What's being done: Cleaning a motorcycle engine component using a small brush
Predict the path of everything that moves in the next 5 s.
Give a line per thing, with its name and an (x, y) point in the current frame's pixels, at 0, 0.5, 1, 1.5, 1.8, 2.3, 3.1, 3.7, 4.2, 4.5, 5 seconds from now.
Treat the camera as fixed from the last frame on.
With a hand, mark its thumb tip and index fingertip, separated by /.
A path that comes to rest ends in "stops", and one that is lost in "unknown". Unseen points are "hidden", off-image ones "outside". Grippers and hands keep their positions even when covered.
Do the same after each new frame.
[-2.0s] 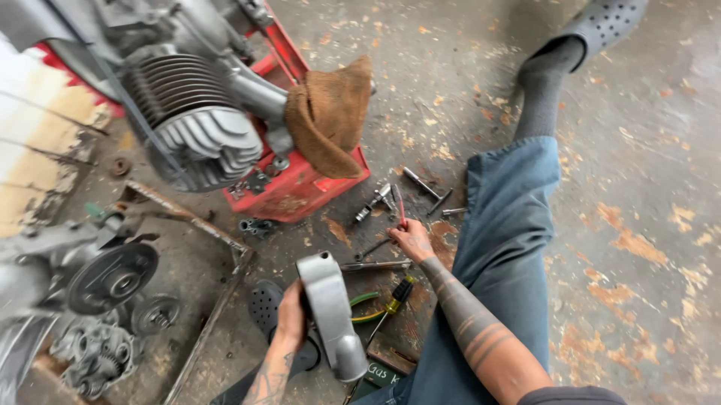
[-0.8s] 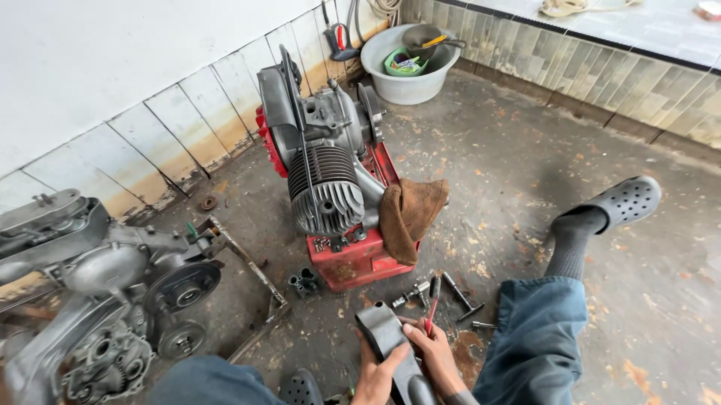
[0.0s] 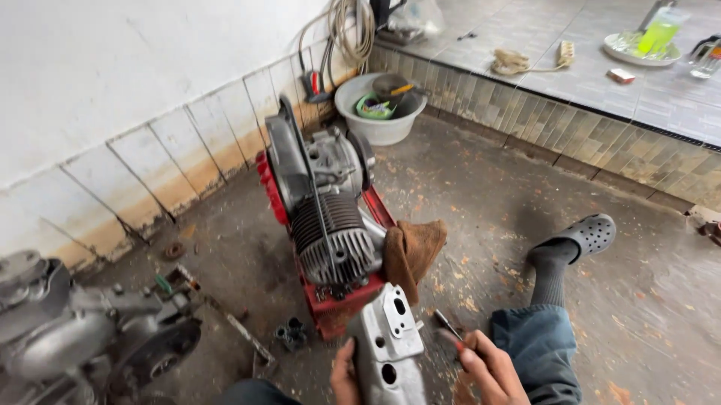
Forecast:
gray metal carburetor housing: (389, 354) (370, 386) (397, 392) (419, 379) (414, 388) (409, 390) (405, 395) (407, 394) (394, 395) (403, 397) (406, 404)
small red toothbrush: (457, 341) (408, 391) (452, 315) (452, 358) (446, 358) (453, 364) (454, 373) (454, 345) (446, 353) (454, 353) (459, 362)
left hand: (348, 346)/(359, 340) (324, 382)/(356, 364) (349, 375)/(364, 347) (376, 372)/(386, 363) (369, 379)/(381, 371) (382, 386)/(404, 374) (380, 390)/(399, 364) (376, 393)/(393, 388) (344, 379)/(371, 369) (352, 382)/(389, 372) (358, 389)/(384, 378)
right hand: (465, 353)/(463, 360) (411, 397)/(424, 389) (456, 323)/(467, 325) (448, 369)/(462, 365) (447, 367)/(462, 368) (458, 373)/(470, 374) (457, 384)/(467, 382) (458, 356)/(464, 349) (452, 364)/(462, 360) (459, 366)/(469, 359) (461, 373)/(472, 368)

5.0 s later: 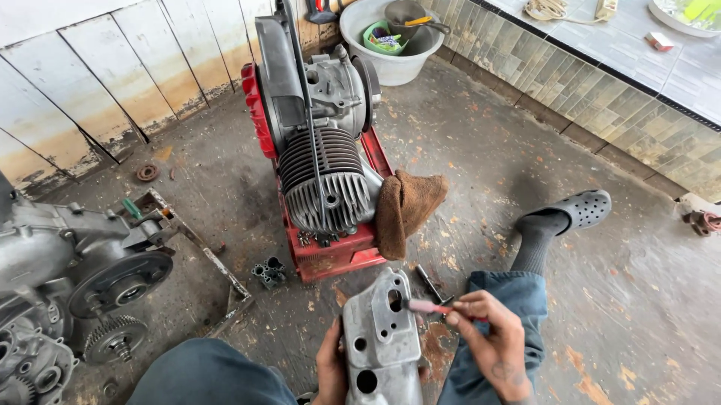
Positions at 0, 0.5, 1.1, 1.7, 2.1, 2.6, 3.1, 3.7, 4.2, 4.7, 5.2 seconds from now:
gray metal carburetor housing: (381, 343) (382, 347) (385, 342) (381, 340) (378, 336) (383, 339) (389, 337) (398, 329) (396, 325) (398, 333) (392, 326)
small red toothbrush: (445, 311) (448, 308) (445, 303) (435, 318) (421, 342) (418, 340) (438, 315) (434, 334) (437, 321) (450, 303) (447, 306)
left hand: (335, 325)/(361, 317) (338, 329)/(359, 323) (366, 325)/(388, 328) (343, 312)/(376, 304) (346, 318)/(375, 321) (345, 316)/(377, 304) (381, 331)/(380, 296) (413, 349)/(380, 293) (412, 354)/(375, 296) (414, 363)/(381, 296) (405, 352)/(378, 290)
right hand: (446, 321)/(457, 318) (450, 317)/(460, 315) (449, 314)/(462, 314) (435, 330)/(450, 328) (423, 353)/(429, 344) (418, 351)/(424, 342) (442, 326)/(452, 326) (440, 343)/(446, 337) (437, 333)/(450, 333) (453, 312)/(459, 308) (450, 314)/(458, 315)

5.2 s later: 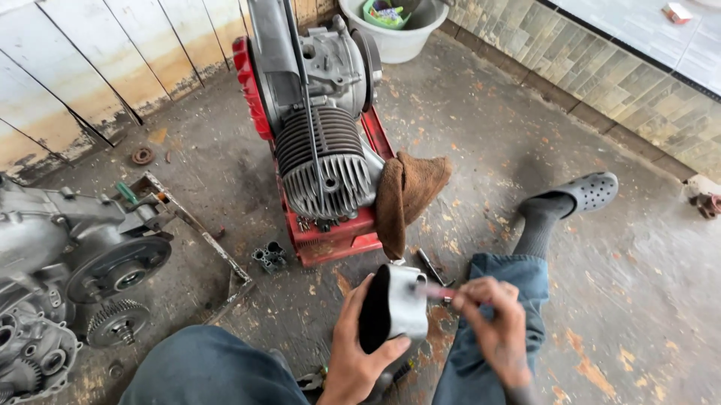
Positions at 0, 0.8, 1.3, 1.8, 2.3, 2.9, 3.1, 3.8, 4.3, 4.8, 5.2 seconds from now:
gray metal carburetor housing: (392, 315) (387, 326) (386, 328) (386, 317) (389, 323) (376, 312) (379, 312) (427, 338) (401, 310) stops
small red toothbrush: (448, 294) (435, 328) (419, 360) (432, 358) (426, 354) (448, 325) (444, 315) (492, 279) (459, 310) (459, 308) (446, 329)
left hand: (406, 341)/(378, 279) (382, 316)/(364, 279) (386, 319)/(360, 290) (379, 318)/(347, 296) (384, 321)/(354, 302) (353, 314)/(334, 302) (364, 323)/(335, 303) (372, 321)/(403, 310) (365, 324)/(373, 291) stops
right hand: (452, 302)/(460, 303) (437, 341)/(447, 331) (430, 371)/(429, 356) (445, 360)/(451, 352) (439, 359)/(444, 349) (453, 342)/(431, 327) (433, 343)/(424, 315) (494, 315)/(464, 281) (465, 323)/(460, 316) (464, 323)/(457, 315) (449, 342)/(446, 331)

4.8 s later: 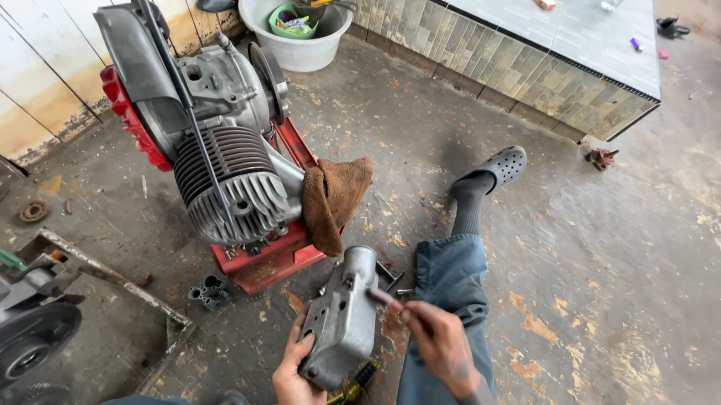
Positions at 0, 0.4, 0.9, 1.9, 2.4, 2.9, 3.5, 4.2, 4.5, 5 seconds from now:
gray metal carburetor housing: (341, 322) (343, 318) (369, 321) (397, 328) (351, 329) (332, 332) (305, 347) (306, 321) (302, 310) (318, 300)
small red toothbrush: (397, 304) (384, 329) (414, 332) (431, 353) (397, 377) (380, 362) (348, 353) (351, 262) (355, 241) (347, 299)
left hand: (310, 343)/(313, 306) (309, 345)/(311, 307) (334, 338)/(342, 303) (361, 336)/(371, 303) (308, 358)/(321, 306) (283, 381)/(292, 320) (260, 399)/(272, 336) (281, 336)/(299, 287) (267, 324)/(307, 285) (286, 321)/(322, 279)
right hand: (403, 317)/(396, 310) (389, 341)/(385, 330) (419, 344)/(425, 327) (440, 363)/(436, 358) (406, 389)/(400, 372) (393, 372)/(391, 352) (353, 361)/(339, 342) (357, 270)/(353, 257) (362, 249)/(370, 241) (352, 304)/(355, 294)

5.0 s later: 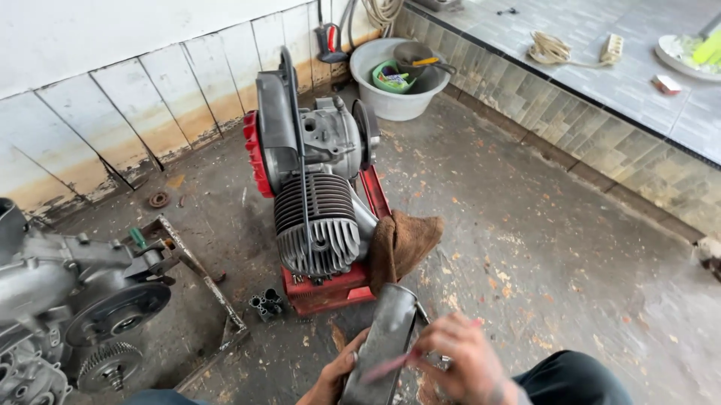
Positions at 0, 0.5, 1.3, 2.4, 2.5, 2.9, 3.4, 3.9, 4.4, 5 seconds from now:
gray metal carburetor housing: (381, 349) (383, 346) (379, 347) (375, 364) (376, 364) (379, 359) (383, 364) (384, 365) (381, 364) (382, 372)
small red toothbrush: (408, 357) (428, 349) (425, 359) (440, 335) (439, 321) (459, 309) (459, 308) (451, 320) (420, 391) (426, 359)
left hand: (351, 361)/(387, 328) (347, 350)/(370, 347) (357, 350)/(379, 327) (347, 353)/(370, 355) (348, 351)/(372, 355) (347, 344)/(374, 347) (360, 352)/(383, 353) (361, 354)/(386, 344) (360, 350)/(384, 344) (364, 350)/(395, 346)
right hand: (412, 362)/(417, 354) (433, 354)/(441, 345) (434, 358)/(440, 359) (437, 339)/(435, 332) (441, 323)/(437, 312) (459, 316)/(461, 301) (462, 314)/(465, 304) (454, 324)/(455, 321) (421, 403)/(418, 400) (428, 367)/(430, 360)

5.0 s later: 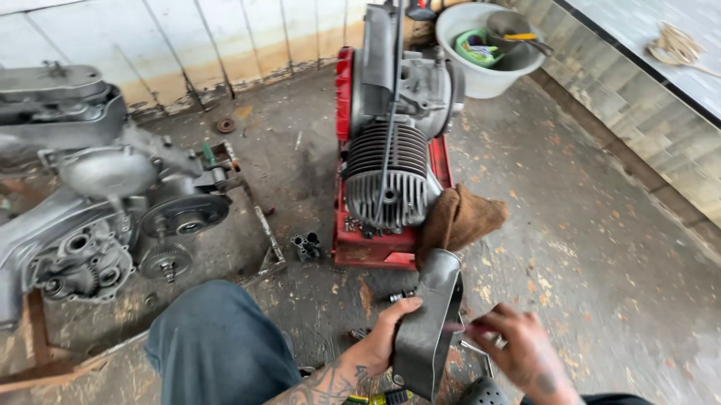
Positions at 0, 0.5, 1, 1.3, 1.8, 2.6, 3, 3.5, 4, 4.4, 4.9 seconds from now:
small red toothbrush: (467, 330) (469, 330) (488, 310) (492, 303) (468, 331) (467, 348) (470, 347) (490, 318) (471, 341) (459, 353) (482, 326)
right hand: (468, 338)/(471, 332) (472, 333)/(468, 326) (491, 312)/(497, 313) (493, 308)/(504, 310) (464, 338)/(477, 340) (449, 355)/(463, 356) (460, 353)/(470, 349) (494, 321)/(510, 330) (456, 350)/(472, 346) (448, 357)/(469, 358) (482, 329)/(497, 332)

